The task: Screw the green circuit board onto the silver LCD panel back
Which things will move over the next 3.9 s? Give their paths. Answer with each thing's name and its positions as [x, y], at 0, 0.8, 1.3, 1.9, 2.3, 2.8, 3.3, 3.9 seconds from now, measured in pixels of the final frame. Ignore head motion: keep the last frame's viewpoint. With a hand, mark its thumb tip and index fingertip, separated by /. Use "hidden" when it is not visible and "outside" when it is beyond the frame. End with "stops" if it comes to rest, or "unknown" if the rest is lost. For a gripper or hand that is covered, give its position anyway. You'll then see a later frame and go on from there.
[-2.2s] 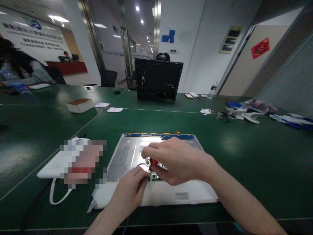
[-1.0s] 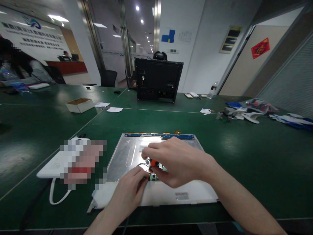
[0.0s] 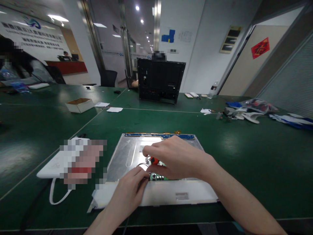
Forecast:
orange and black screwdriver: [154, 161] [154, 162] [148, 159] [149, 161] [150, 163] [150, 166] [151, 161] [157, 161]
right hand: [151, 169]/[149, 161] [155, 168]/[149, 161] [149, 164]/[144, 159] [150, 166]/[147, 162] [149, 166]/[146, 163] [151, 171]/[147, 166] [149, 168]/[148, 163] [158, 166]/[155, 161]

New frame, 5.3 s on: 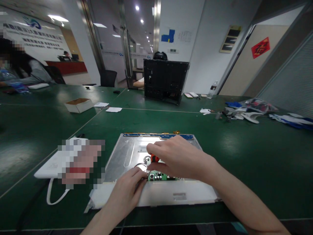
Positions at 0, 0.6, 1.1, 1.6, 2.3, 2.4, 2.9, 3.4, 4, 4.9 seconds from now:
orange and black screwdriver: [155, 159] [155, 164] [156, 166] [154, 167] [156, 168] [156, 169] [154, 167] stops
right hand: [151, 166]/[155, 159] [152, 170]/[156, 164] [159, 168]/[158, 166] [161, 170]/[159, 168] [157, 174]/[158, 169] [160, 175]/[156, 168] [155, 171]/[155, 167] [154, 171]/[153, 165] stops

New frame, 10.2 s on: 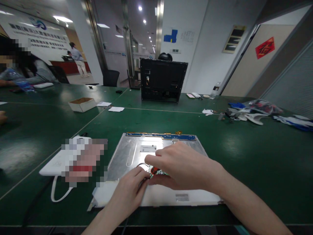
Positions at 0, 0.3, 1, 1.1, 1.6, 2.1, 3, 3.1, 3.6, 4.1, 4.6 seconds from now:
right hand: [152, 179]/[154, 169] [154, 171]/[156, 169] [151, 177]/[155, 168] [153, 174]/[156, 169] [156, 176]/[152, 170] [154, 174]/[154, 171] [153, 173]/[155, 171] [154, 172]/[153, 170] [153, 177]/[153, 171] [157, 174]/[152, 170] [152, 176]/[155, 171]

